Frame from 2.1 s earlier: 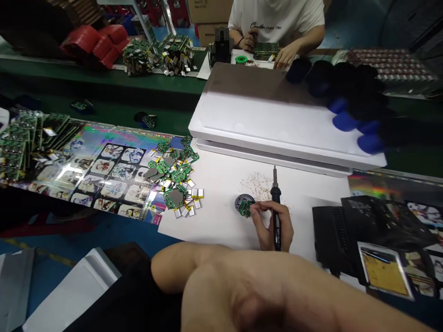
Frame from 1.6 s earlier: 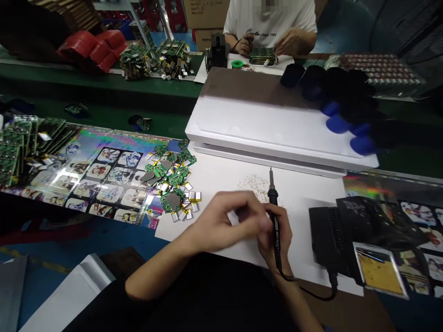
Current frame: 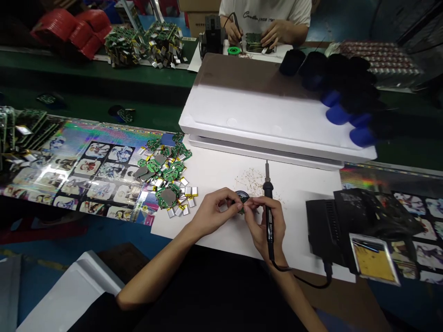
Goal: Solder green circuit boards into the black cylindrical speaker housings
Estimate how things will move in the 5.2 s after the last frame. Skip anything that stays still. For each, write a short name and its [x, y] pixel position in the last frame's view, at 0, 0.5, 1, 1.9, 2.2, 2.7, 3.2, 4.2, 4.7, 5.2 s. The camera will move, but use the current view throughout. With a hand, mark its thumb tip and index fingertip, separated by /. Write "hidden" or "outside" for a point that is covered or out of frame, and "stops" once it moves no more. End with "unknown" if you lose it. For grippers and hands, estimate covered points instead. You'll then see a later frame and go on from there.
black soldering iron: [269, 205] [283, 213] [300, 228] [286, 231] [286, 232] [299, 233] [270, 215] [265, 212] [289, 226] [290, 257]
right hand: [247, 207]/[253, 200] [281, 217]/[273, 206] [287, 218]/[287, 216] [272, 219]/[270, 222] [271, 219]/[270, 223] [293, 219]/[293, 220] [248, 217]/[254, 205] [247, 211]/[248, 200] [292, 229]/[294, 211] [279, 244]/[280, 243]

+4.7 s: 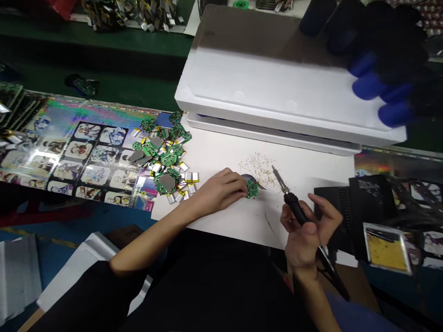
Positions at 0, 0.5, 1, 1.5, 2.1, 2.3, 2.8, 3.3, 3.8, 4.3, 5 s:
black soldering iron: [300, 215] [298, 245] [289, 243] [287, 243] [317, 241] [326, 228] [300, 211] [284, 202] [292, 201] [289, 200] [298, 202]
black and blue speaker housing: [248, 184] [248, 184] [248, 184] [248, 184] [248, 184] [249, 184] [242, 188] [183, 148] [157, 92] [149, 87] [126, 75]
round green circuit board: [251, 189] [252, 189] [252, 189] [252, 189] [252, 190] [252, 189] [245, 195] [176, 147] [158, 89] [154, 86] [142, 77]
black and blue speaker housing: [372, 84] [372, 84] [372, 84] [372, 84] [372, 84] [372, 84] [372, 84] [372, 84] [372, 84] [372, 84] [366, 94]
left hand: [247, 194]/[247, 195] [247, 194]/[247, 195] [246, 195]/[248, 195] [247, 195]/[248, 195] [247, 194]/[248, 195] [246, 194]/[246, 194] [238, 201]/[235, 199] [179, 162]/[167, 158] [164, 101]/[152, 99] [196, 37]/[194, 32] [364, 102]/[360, 97]
right hand: [304, 218]/[306, 199] [285, 232]/[287, 231] [278, 230]/[280, 230] [276, 230]/[277, 231] [317, 233]/[318, 234] [321, 219]/[325, 218] [292, 201]/[295, 197] [272, 194]/[276, 186] [281, 194]/[287, 188] [281, 194]/[286, 189] [293, 194]/[295, 187]

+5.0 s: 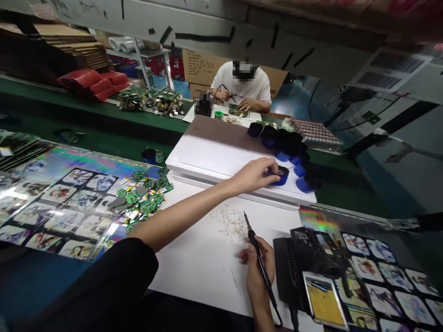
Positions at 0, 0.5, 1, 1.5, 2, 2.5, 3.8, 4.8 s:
black soldering iron: [258, 254] [258, 254] [260, 257] [248, 253] [250, 259] [259, 257] [234, 257] [239, 253]
black and blue speaker housing: [280, 175] [204, 233] [201, 234] [201, 234] [207, 237] [212, 239] stops
round green circuit board: hidden [152, 202] [150, 201] [197, 209] [221, 240] [234, 239] [214, 243] [214, 244]
silver-backed circuit board with battery: hidden hidden hidden hidden hidden [211, 238] [210, 224] [210, 224]
left hand: [278, 180]/[275, 177] [198, 245]/[200, 243] [156, 200]/[156, 196] [203, 214]/[193, 209] [219, 240]/[216, 236] [212, 248]/[218, 230] [214, 251]/[214, 250] [214, 250]/[214, 250]
right hand: [252, 245]/[255, 238] [249, 246]/[249, 239] [250, 251]/[253, 243] [221, 250]/[232, 239] [220, 259]/[234, 245] [234, 254]/[246, 241] [217, 258]/[220, 241] [220, 251]/[227, 243]

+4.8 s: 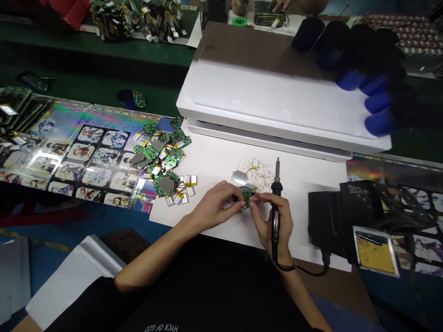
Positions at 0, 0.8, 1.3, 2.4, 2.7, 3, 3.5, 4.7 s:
black soldering iron: [276, 207] [276, 206] [275, 206] [275, 205] [273, 206] [273, 206] [274, 207] [297, 223]
right hand: [252, 204]/[260, 196] [249, 202]/[260, 199] [248, 201]/[261, 199] [247, 200]/[261, 197] [246, 202]/[257, 197] [247, 204]/[256, 198] [248, 204]/[257, 198] [285, 218]/[283, 213]

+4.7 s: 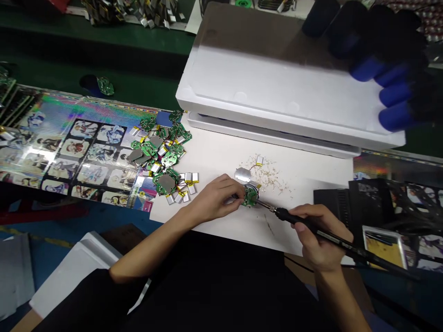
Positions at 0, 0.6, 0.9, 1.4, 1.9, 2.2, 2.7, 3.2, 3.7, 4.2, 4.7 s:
black soldering iron: [306, 224] [300, 225] [299, 226] [310, 229] [283, 210] [276, 203] [305, 213] [298, 252] [294, 250] [300, 254] [319, 249]
right hand: [293, 218]/[291, 213] [287, 219]/[284, 215] [287, 221]/[283, 217] [299, 223]/[297, 217] [263, 210]/[267, 198] [253, 206]/[260, 191] [298, 217]/[298, 198] [284, 240]/[288, 239] [279, 236]/[282, 238] [285, 240]/[288, 241] [309, 235]/[315, 235]

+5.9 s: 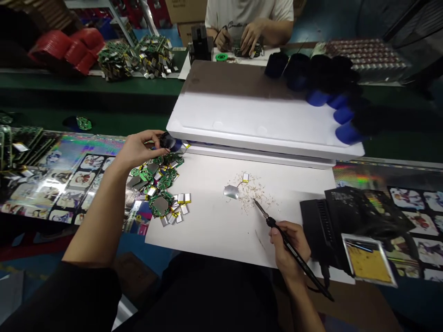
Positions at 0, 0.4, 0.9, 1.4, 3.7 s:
black and blue speaker housing: [170, 142] [146, 125] [146, 126] [137, 119] [137, 119]
round green circuit board: [166, 141] [155, 132] [153, 128] [140, 121] [140, 121]
silver-backed circuit board with battery: [231, 192] [231, 192] [231, 192] [232, 192] [208, 184]
left hand: [171, 151]/[158, 151] [143, 128]/[133, 130] [150, 123]/[147, 121] [237, 198]/[239, 191] [299, 93]/[302, 59]
right hand: [272, 228]/[277, 225] [273, 227]/[277, 225] [277, 227]/[281, 225] [282, 227]/[288, 225] unknown

